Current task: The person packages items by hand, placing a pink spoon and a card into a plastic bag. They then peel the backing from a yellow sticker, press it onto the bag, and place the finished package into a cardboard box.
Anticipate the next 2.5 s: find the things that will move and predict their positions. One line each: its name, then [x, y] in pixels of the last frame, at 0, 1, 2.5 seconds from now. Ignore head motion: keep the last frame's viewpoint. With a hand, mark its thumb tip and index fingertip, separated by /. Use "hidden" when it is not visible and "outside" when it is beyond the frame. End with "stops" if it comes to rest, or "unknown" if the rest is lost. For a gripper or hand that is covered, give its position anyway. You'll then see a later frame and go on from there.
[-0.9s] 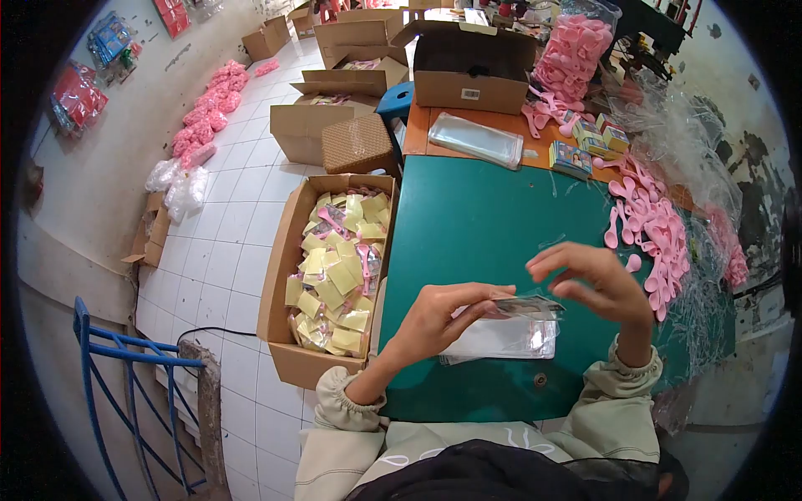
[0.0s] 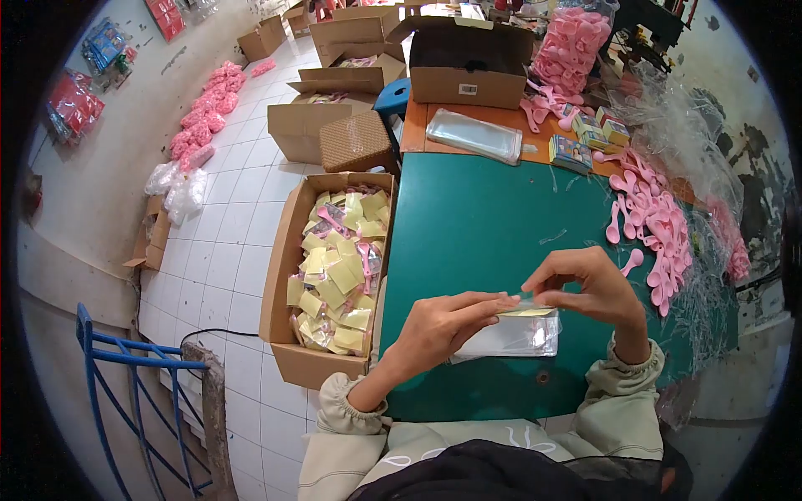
clear plastic bag with card and pink spoon: [520, 307] [510, 296] [499, 324]
left hand: [490, 324]/[511, 301] [486, 296]/[493, 284] [448, 315]/[434, 278]
right hand: [536, 309]/[525, 281] [548, 281]/[542, 272] [528, 315]/[531, 310]

